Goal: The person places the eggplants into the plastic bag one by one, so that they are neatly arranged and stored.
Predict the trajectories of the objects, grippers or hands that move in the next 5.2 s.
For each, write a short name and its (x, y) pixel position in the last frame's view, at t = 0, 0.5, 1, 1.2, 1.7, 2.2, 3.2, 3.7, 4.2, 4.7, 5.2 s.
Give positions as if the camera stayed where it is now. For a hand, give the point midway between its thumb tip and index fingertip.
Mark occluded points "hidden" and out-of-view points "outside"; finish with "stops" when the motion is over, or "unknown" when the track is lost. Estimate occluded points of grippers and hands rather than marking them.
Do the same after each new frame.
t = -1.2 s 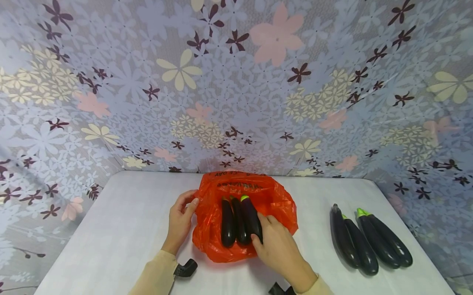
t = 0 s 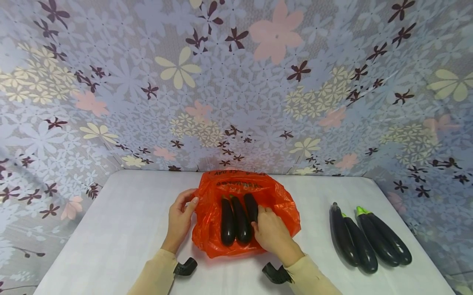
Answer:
right hand: (260, 217) (260, 220) (261, 221) (260, 218) (255, 215) (259, 213) (305, 206) (325, 212) (342, 220) (355, 227) (353, 241)

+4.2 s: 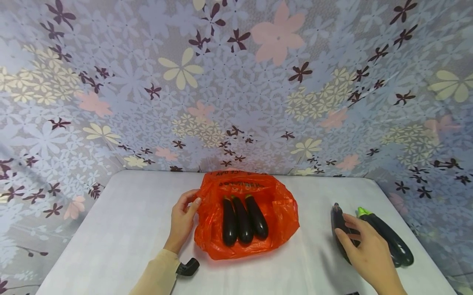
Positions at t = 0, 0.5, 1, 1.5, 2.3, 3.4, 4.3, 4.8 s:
long dark eggplant with gray tip: (341, 232) (341, 232) (340, 238) (341, 238) (339, 239) (333, 239) (327, 233) (314, 229)
right hand: (344, 220) (357, 228) (355, 241) (356, 250) (351, 257) (351, 246) (351, 239) (345, 237)

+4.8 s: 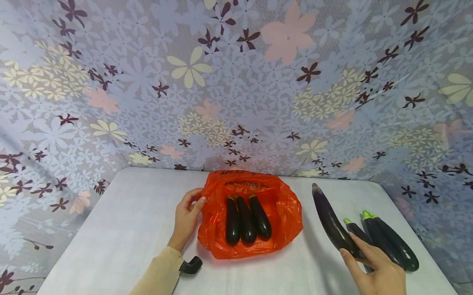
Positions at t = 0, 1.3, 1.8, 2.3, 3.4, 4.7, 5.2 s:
long dark eggplant with gray tip: (332, 225) (303, 228) (286, 232) (279, 232) (274, 225) (269, 214) (270, 211)
right hand: (350, 240) (324, 247) (304, 247) (295, 244) (288, 234) (280, 223) (281, 218)

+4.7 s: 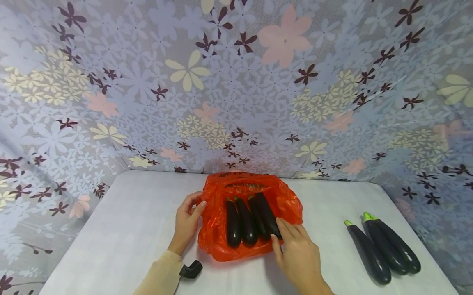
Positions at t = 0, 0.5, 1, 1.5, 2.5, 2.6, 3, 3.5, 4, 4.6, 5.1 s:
right hand: (280, 226) (281, 220) (282, 216) (286, 216) (284, 222) (284, 222) (284, 225) (300, 228) (328, 227) (362, 231) (383, 238)

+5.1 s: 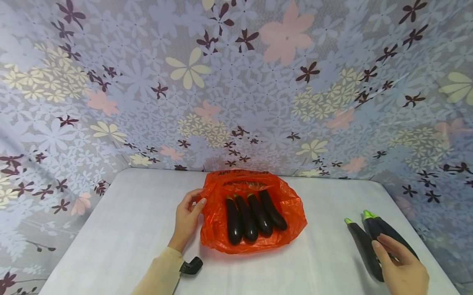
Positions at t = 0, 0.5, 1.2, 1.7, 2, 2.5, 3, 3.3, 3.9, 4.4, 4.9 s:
dark purple eggplant with green stem: (368, 250) (368, 250) (369, 250) (369, 250) (368, 248) (369, 245) (361, 242) (357, 240) (350, 236) (340, 234) (330, 230)
right hand: (383, 236) (391, 249) (384, 261) (382, 264) (384, 263) (380, 260) (373, 255) (370, 253) (362, 248) (355, 243) (345, 242)

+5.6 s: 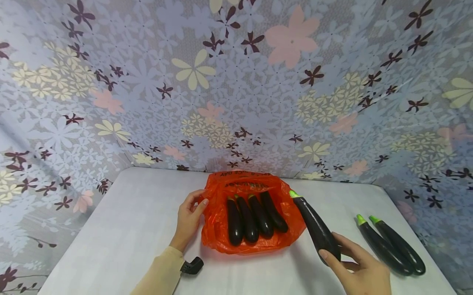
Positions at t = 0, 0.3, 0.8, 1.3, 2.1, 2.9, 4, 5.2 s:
dark purple eggplant with green stem: (317, 229) (307, 228) (288, 231) (275, 231) (258, 222) (246, 217) (245, 213) (245, 214)
right hand: (331, 239) (321, 239) (301, 241) (285, 239) (270, 229) (256, 223) (251, 214) (253, 215)

